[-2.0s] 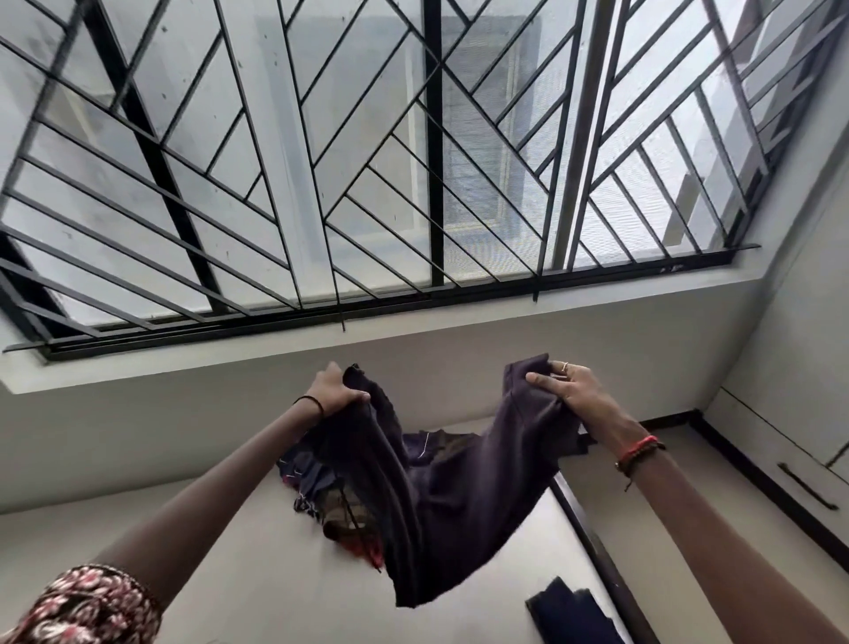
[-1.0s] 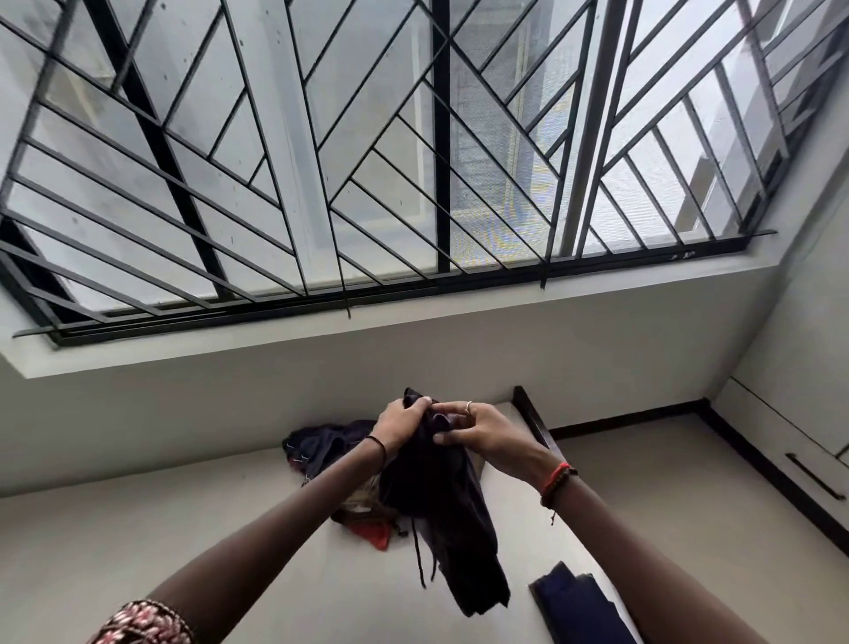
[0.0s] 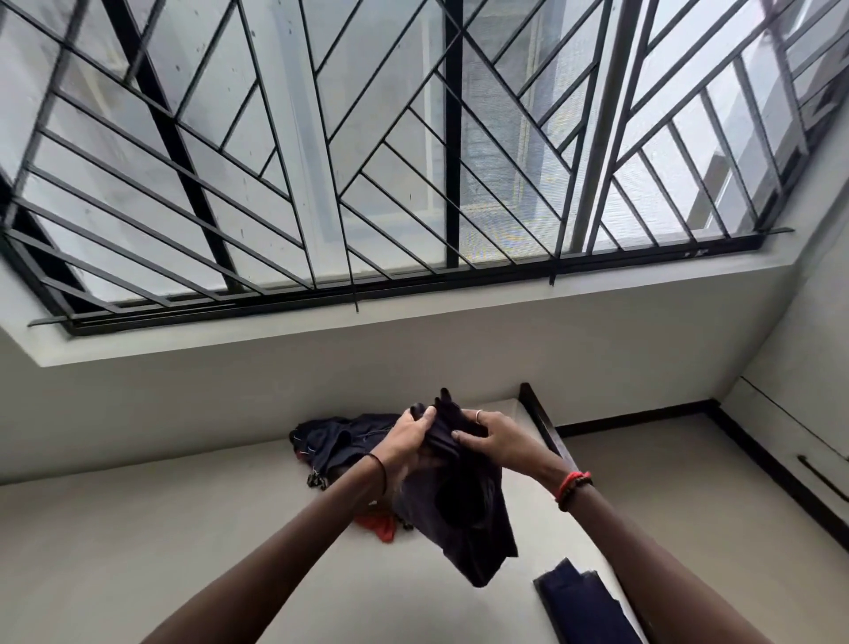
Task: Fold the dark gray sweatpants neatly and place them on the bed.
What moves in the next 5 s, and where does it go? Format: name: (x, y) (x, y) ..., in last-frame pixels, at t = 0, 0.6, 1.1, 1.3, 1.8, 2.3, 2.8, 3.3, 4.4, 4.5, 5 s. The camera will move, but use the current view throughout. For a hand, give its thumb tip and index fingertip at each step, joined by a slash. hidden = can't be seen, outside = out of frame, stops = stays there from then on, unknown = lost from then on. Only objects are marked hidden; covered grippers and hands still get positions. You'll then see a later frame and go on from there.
dark gray sweatpants: (458, 494) (467, 497) (450, 506) (443, 512) (400, 583) (312, 589) (249, 532) outside stops
left hand: (437, 410)/(439, 416) (426, 413)/(438, 432) (410, 423)/(445, 428) (432, 447)/(417, 454) (387, 528)/(367, 504) (293, 520)/(274, 509) (228, 612)/(232, 593) outside (263, 627)/(255, 606) (274, 617)/(264, 599) (238, 588)/(233, 572)
right hand: (452, 439)/(442, 417) (476, 422)/(450, 411) (457, 462)/(431, 413) (455, 457)/(426, 425) (410, 521)/(390, 497) (327, 514)/(308, 500) (296, 569)/(266, 563) outside (289, 614)/(288, 584) (285, 618)/(283, 587) (306, 536)/(306, 527)

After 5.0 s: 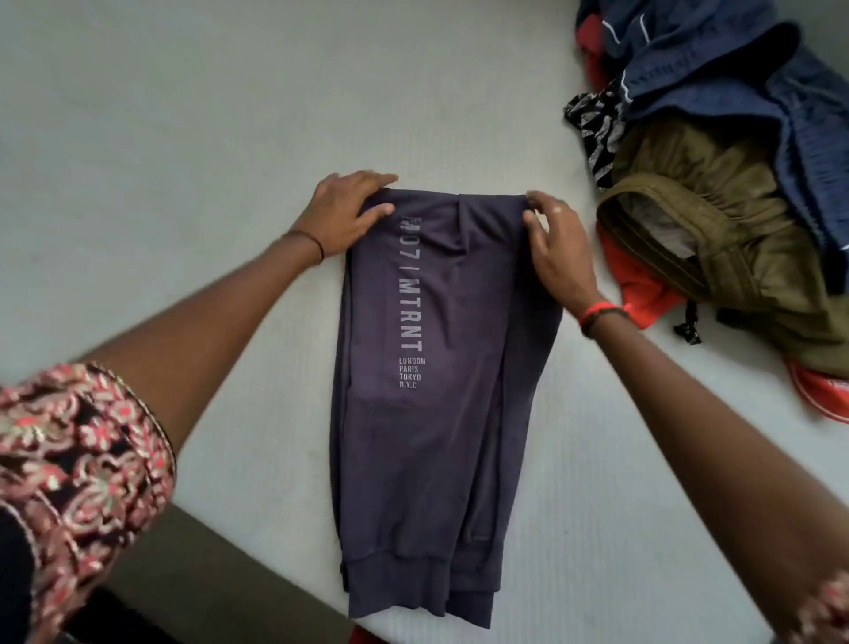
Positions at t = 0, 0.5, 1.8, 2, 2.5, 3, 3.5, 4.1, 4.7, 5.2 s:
dark gray sweatpants: (435, 396) (441, 392) (438, 389) (438, 387) (446, 369) (434, 440) (426, 435) (450, 377) (438, 425) (440, 434)
left hand: (386, 205)/(388, 172) (376, 186)/(372, 186) (410, 224)/(399, 187) (385, 236)/(382, 215) (380, 193)/(382, 173) (362, 422)/(366, 395) (407, 354)/(404, 322) (436, 278)/(426, 254) (356, 486)/(401, 450) (425, 412)/(413, 319)
right hand: (529, 213)/(531, 196) (521, 207)/(529, 212) (492, 221)/(510, 197) (503, 233)/(503, 217) (531, 211)/(525, 198) (566, 410)/(528, 389) (439, 371)/(449, 328) (541, 316)/(539, 286) (522, 532)/(503, 478) (456, 410)/(465, 347)

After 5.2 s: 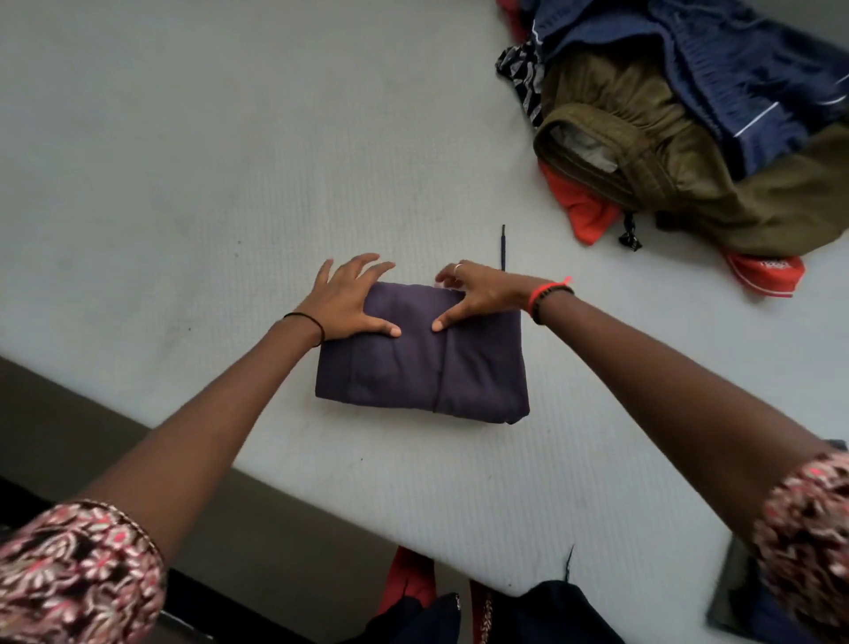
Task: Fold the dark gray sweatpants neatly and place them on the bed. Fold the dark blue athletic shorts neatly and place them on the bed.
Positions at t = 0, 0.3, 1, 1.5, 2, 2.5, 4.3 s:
dark gray sweatpants: (424, 355) (424, 357) (526, 408) (775, 558) (799, 579) (789, 581) outside
dark blue athletic shorts with white piping: (696, 64) (696, 64) (696, 64) (696, 64) (696, 64) (696, 64) (776, 18)
left hand: (406, 332)/(388, 261) (370, 367)/(320, 376) (459, 354)/(449, 358) (698, 471)/(671, 458) (588, 430)/(556, 419) (653, 463)/(650, 470) (720, 65)/(755, 13)
right hand: (432, 328)/(438, 282) (427, 342)/(440, 320) (519, 396)/(516, 390) (713, 549)/(707, 534) (733, 559)/(750, 536) (726, 577)/(742, 543) outside

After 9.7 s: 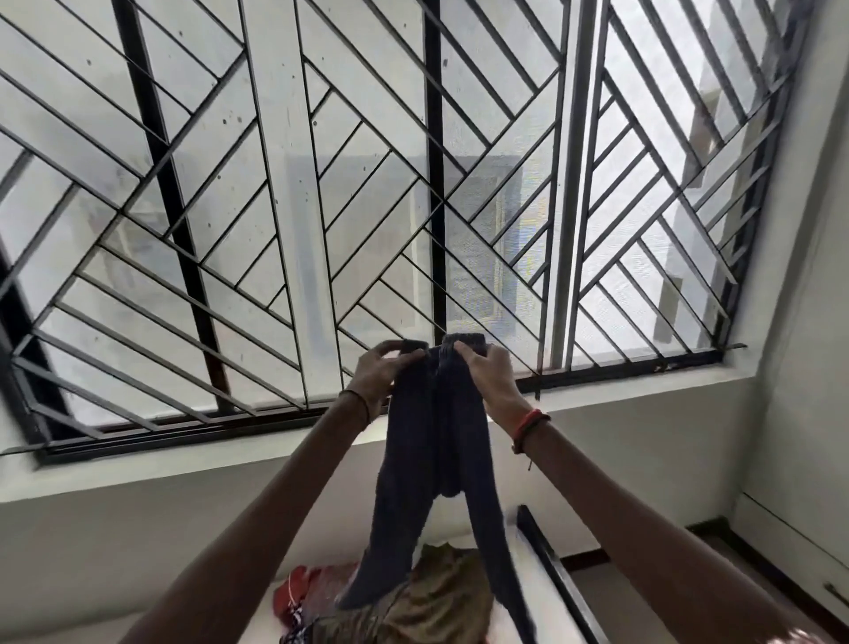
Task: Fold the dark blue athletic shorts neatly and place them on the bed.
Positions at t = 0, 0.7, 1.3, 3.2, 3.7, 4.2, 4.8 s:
dark blue athletic shorts with white piping: (438, 465) (421, 508) (436, 471) hidden (391, 418) (389, 381) (392, 372)
left hand: (424, 357)/(421, 349) (440, 363)/(428, 365) (425, 346)/(424, 347) unknown
right hand: (449, 341)/(449, 358) (421, 378)/(410, 367) (416, 378)/(424, 368) (444, 494)/(435, 484) (444, 499)/(434, 489) (483, 541)/(479, 487) (481, 547)/(474, 561)

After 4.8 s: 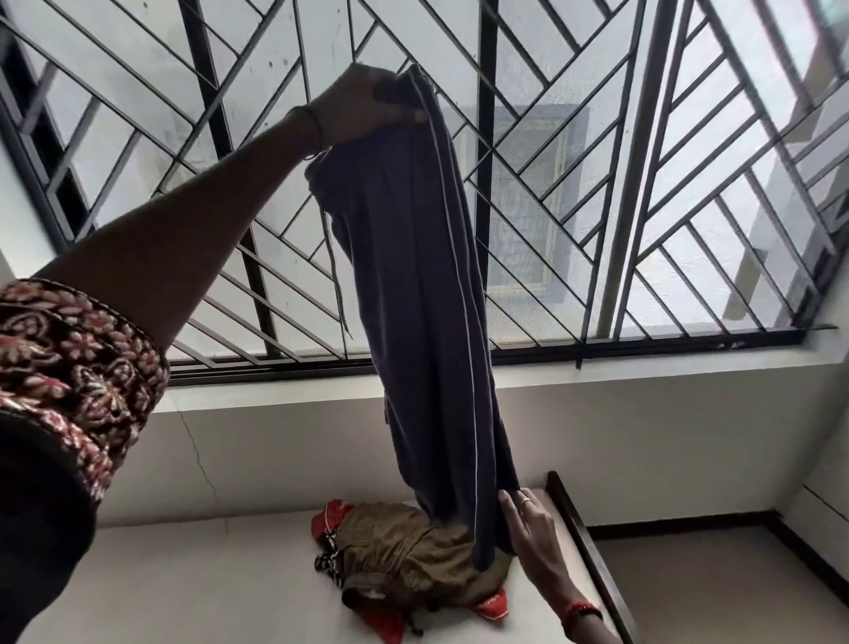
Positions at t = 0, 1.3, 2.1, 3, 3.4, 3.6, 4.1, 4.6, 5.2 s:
dark blue athletic shorts with white piping: (418, 319) (420, 454) (462, 497) (463, 521) (470, 535) (471, 534) (481, 517) (497, 532) (453, 524)
right hand: (497, 497)/(490, 509) (620, 448)/(609, 444) (473, 436)/(489, 432) (493, 453)/(494, 464) (429, 473)/(444, 464) (455, 474)/(456, 461) (497, 457)/(484, 448) (542, 451)/(524, 435) (538, 469)/(530, 467)

